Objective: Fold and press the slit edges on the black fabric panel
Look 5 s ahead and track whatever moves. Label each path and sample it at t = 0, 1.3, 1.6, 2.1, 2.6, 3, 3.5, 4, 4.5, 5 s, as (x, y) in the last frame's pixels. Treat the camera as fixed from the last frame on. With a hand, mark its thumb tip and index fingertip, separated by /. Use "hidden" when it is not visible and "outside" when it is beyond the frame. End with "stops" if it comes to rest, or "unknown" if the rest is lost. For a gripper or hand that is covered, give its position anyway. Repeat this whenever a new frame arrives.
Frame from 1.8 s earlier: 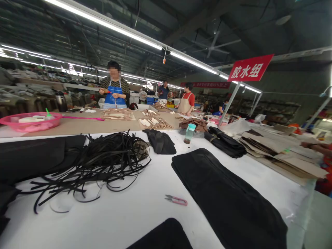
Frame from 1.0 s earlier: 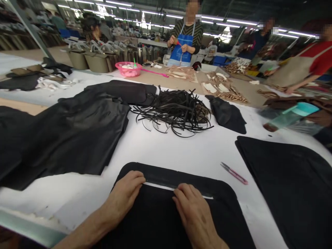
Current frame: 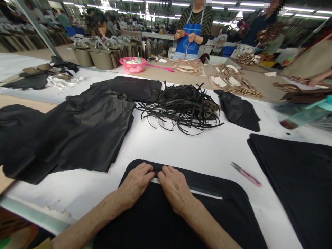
black fabric panel with slit: (174, 211) (175, 211) (175, 211) (174, 210) (172, 210) (172, 208) (170, 208) (170, 208) (170, 206) (168, 203)
left hand: (152, 177)/(154, 181) (152, 172)/(153, 177) (151, 173)/(153, 174) (155, 182)/(169, 180) (138, 179)/(153, 175) (158, 189)/(172, 183) (154, 189)/(171, 183) (160, 190)/(171, 182) (169, 191)/(185, 183) (186, 195)/(195, 186)
right hand: (164, 182)/(161, 183) (178, 180)/(176, 184) (179, 178)/(177, 181) (181, 177)/(178, 180) (179, 177)/(177, 179) (180, 182)/(176, 177) (207, 189)/(206, 194) (208, 184)/(206, 191) (211, 184)/(207, 188) (212, 185)/(207, 188)

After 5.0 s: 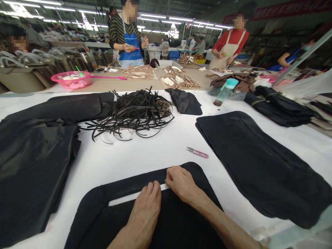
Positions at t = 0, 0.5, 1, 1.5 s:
left hand: (151, 200)/(159, 186) (153, 197)/(164, 182) (162, 193)/(173, 180) (164, 188)/(179, 179)
right hand: (171, 177)/(169, 182) (179, 178)/(178, 181) (180, 180)/(182, 177) (183, 177)/(184, 175)

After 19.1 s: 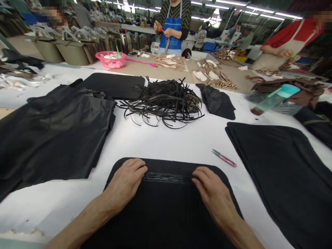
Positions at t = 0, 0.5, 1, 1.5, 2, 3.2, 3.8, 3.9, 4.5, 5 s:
left hand: (142, 174)/(149, 173) (170, 221)/(177, 197) (163, 214)/(177, 195) (160, 212)/(174, 191) (171, 188)/(179, 179) (183, 186)/(188, 186) (136, 178)/(145, 176) (137, 179)/(146, 178) (150, 183)/(160, 179) (159, 187)/(163, 188)
right hand: (197, 177)/(193, 173) (171, 167)/(173, 167) (178, 159)/(177, 162) (186, 163)/(179, 164) (180, 166)/(181, 165) (200, 182)/(193, 171) (193, 186)/(187, 189) (189, 187)/(182, 189) (172, 187)/(167, 190) (171, 187)/(167, 188)

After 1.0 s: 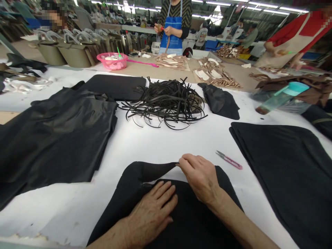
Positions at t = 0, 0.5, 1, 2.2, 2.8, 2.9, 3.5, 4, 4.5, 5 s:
left hand: (167, 218)/(181, 199) (163, 216)/(178, 195) (175, 192)/(183, 183) (186, 189)/(192, 189) (138, 181)/(148, 179) (140, 182)/(149, 181) (153, 186)/(163, 182) (163, 190)/(166, 192) (162, 196)/(170, 190) (165, 202)/(173, 191)
right hand: (181, 162)/(181, 165) (191, 167)/(183, 168) (183, 169)/(185, 168) (204, 185)/(197, 174) (198, 190)/(191, 193) (193, 190)/(186, 192) (175, 190)/(170, 193) (174, 190)/(171, 191) (177, 195)/(172, 191) (195, 200)/(187, 193)

